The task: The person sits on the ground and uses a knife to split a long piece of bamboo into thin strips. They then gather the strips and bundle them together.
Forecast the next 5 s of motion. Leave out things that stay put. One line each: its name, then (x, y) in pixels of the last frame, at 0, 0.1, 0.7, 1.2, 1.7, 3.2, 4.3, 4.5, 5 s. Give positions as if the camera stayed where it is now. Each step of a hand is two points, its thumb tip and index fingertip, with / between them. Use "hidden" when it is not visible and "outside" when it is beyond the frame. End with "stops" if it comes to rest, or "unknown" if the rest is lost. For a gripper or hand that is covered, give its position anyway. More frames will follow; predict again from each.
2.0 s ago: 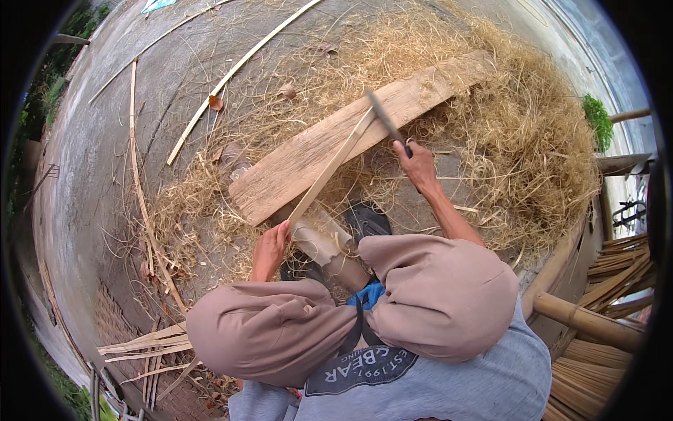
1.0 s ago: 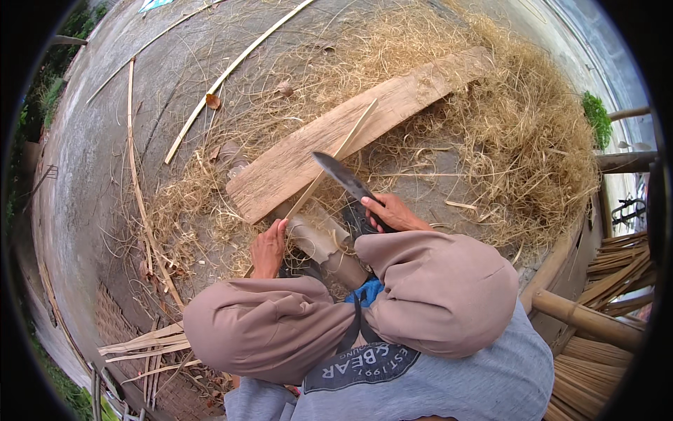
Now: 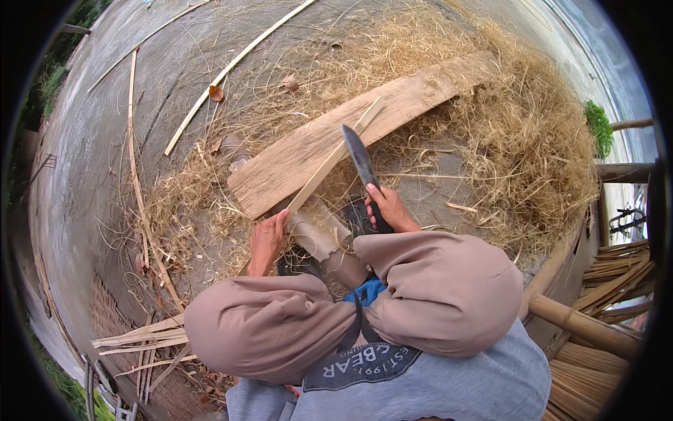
black-handled knife: (369, 180) (347, 197) (342, 194) (351, 182) (418, 124) (396, 146) (390, 135) (323, 206) (389, 126)
long flat bamboo strip: (297, 204) (291, 206) (301, 203) (300, 201) (303, 201) (301, 202) (304, 202) (303, 191) (310, 186)
left hand: (284, 212)/(284, 228) (280, 212)/(282, 232) (295, 204)/(296, 209) (292, 206)/(291, 215) (291, 207)/(291, 223) (299, 212)/(291, 203) (267, 270)/(265, 270) (278, 238)/(274, 240) (274, 239)/(268, 246)
right hand: (362, 194)/(365, 211) (354, 206)/(361, 222) (366, 216)/(356, 192) (378, 188)/(372, 163) (417, 142)/(423, 122) (399, 174)/(400, 149) (386, 153)/(390, 133) (351, 215)/(339, 192) (398, 155)/(399, 135)

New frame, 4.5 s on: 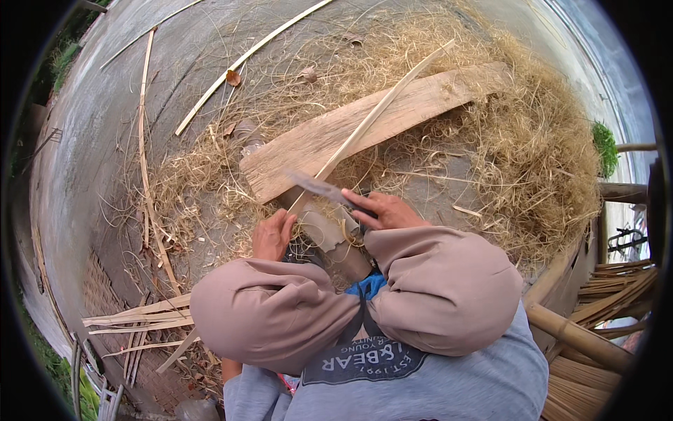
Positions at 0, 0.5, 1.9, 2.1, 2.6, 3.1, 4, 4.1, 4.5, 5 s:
black-handled knife: (336, 196) (409, 127) (449, 134) stops
long flat bamboo strip: (319, 179) (326, 174) (219, 180) (218, 183) (211, 188) (150, 258) (177, 288) (178, 283) (175, 293) hidden
left hand: (288, 222)/(284, 224) (284, 223)/(276, 229) (196, 197)/(212, 184) (208, 193)/(225, 196) (267, 189)/(271, 181) (164, 254)/(156, 239) (207, 270)/(216, 278) (213, 267)/(220, 277) (199, 283)/(206, 280) (187, 319)/(191, 312)
right hand: (364, 208)/(355, 183) (416, 155)/(418, 136) (327, 163)/(355, 157) (326, 167)/(352, 160) (329, 176)/(352, 173) (344, 169)/(357, 181) (347, 172)/(348, 187) (348, 172)/(348, 187) (349, 174)/(350, 189) (355, 158)/(367, 179)

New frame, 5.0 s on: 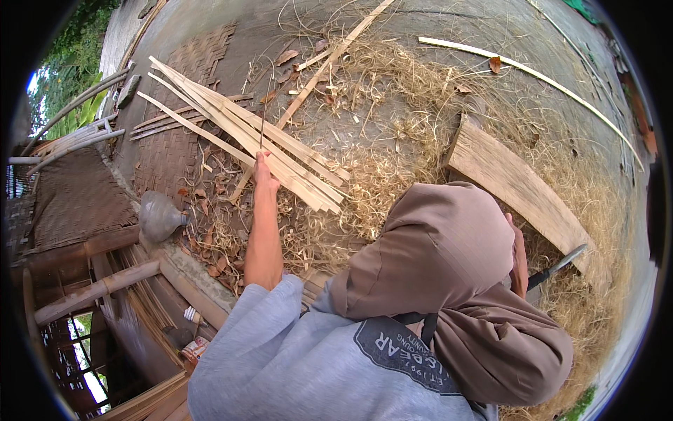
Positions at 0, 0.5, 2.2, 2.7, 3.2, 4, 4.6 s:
bundle of bamboo strips: (244, 137) (240, 151) (451, 50) (467, 75) (434, 106) (524, 130) (527, 223)
left hand: (260, 148)/(270, 148) (262, 173)/(265, 181) (562, 101)/(551, 130) (335, 62)/(368, 64) (366, 71)/(374, 74) (571, 192)/(566, 191) (286, 80)/(320, 84)
right hand: (511, 215)/(499, 233) (512, 218)/(491, 226) (468, 76)/(473, 61) (593, 177)/(598, 164) (581, 233)/(581, 236) (481, 120)/(485, 103) (551, 245)/(552, 215)

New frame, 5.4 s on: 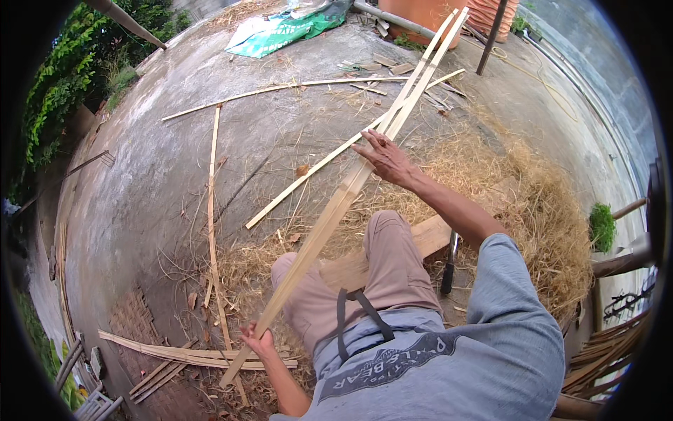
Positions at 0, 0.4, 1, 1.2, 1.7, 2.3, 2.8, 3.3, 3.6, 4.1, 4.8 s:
bundle of bamboo strips: (349, 189) (335, 215) (348, 224) (351, 224) (353, 216) (362, 214) stops
left hand: (233, 339)/(238, 328) (262, 299)/(272, 288) (307, 325)/(286, 318) (308, 332)/(291, 331) (333, 298)/(315, 287) (477, 361)/(499, 330) (509, 362)/(512, 353) (508, 363)/(517, 358) (510, 350)/(505, 357) (495, 352)/(526, 344) (504, 345)/(523, 329)
right hand: (372, 165)/(352, 151) (329, 229)/(329, 235) (328, 236)/(322, 247) (333, 237)/(328, 248) (334, 236)/(332, 240) (341, 244)/(339, 258) (345, 242)/(341, 257) (347, 241)/(343, 258) (348, 241)/(343, 258) (348, 241)/(345, 258) (353, 238)/(347, 256)

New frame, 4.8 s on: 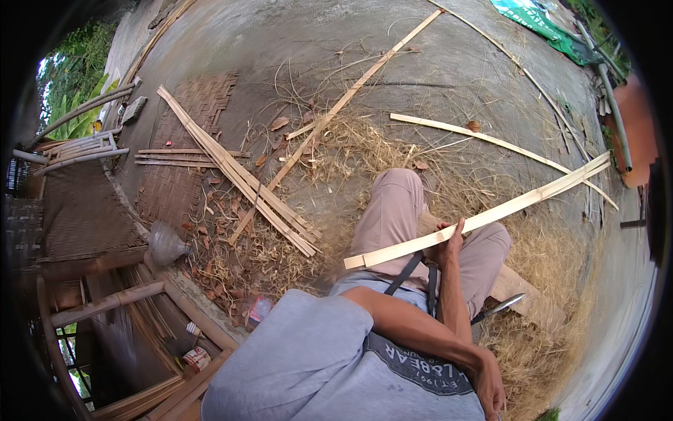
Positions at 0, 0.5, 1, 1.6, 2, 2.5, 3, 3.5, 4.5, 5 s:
bundle of bamboo strips: (491, 216) (488, 217) (485, 212) (499, 215) (510, 211) (510, 212) (489, 199) (462, 214) (463, 219) (463, 220)
thin bamboo fiber tie: hidden hidden hidden hidden (510, 186) (532, 234) (470, 250) (431, 252) (428, 234) (426, 233)
left hand: outside outside/(499, 420) outside (420, 261)/(421, 240) (416, 261)/(421, 242) (449, 239)/(443, 220) (457, 215)/(444, 217) (416, 229)/(408, 230) (427, 241)/(424, 228) (426, 235)/(425, 231)
right hand: (464, 219)/(443, 225) (465, 219)/(445, 225) (460, 218)/(441, 223) (504, 195)/(500, 199) (493, 186)/(497, 184) (537, 232)/(539, 231) (475, 237)/(473, 239) (423, 236)/(419, 236) (431, 227)/(432, 222) (431, 233)/(431, 234)

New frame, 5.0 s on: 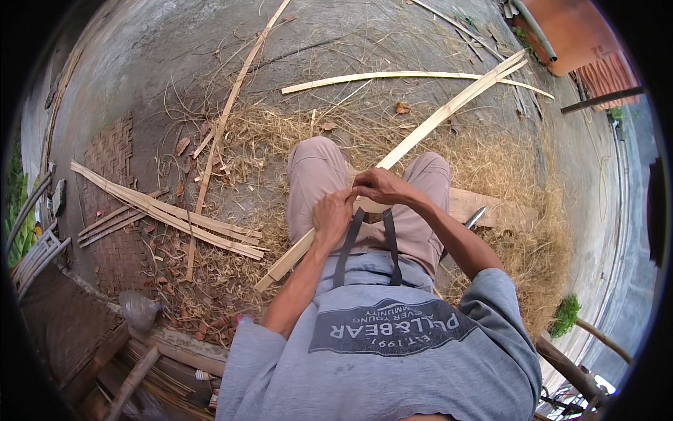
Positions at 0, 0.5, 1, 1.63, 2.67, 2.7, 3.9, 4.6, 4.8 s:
left hand: (355, 193)/(353, 189) (357, 196)/(354, 188) (355, 209)/(348, 196) (350, 211)/(343, 191) (354, 180)/(351, 178) (354, 180)/(350, 178) (336, 193)/(338, 186) (340, 192)/(339, 189) (343, 193)/(343, 190)
right hand: (358, 189)/(359, 190) (364, 178)/(366, 177) (365, 175)/(367, 179) (358, 175)/(363, 174) (380, 165)/(384, 180) (381, 165)/(385, 180) (407, 146)/(412, 156) (421, 146)/(415, 146) (426, 146)/(417, 142)

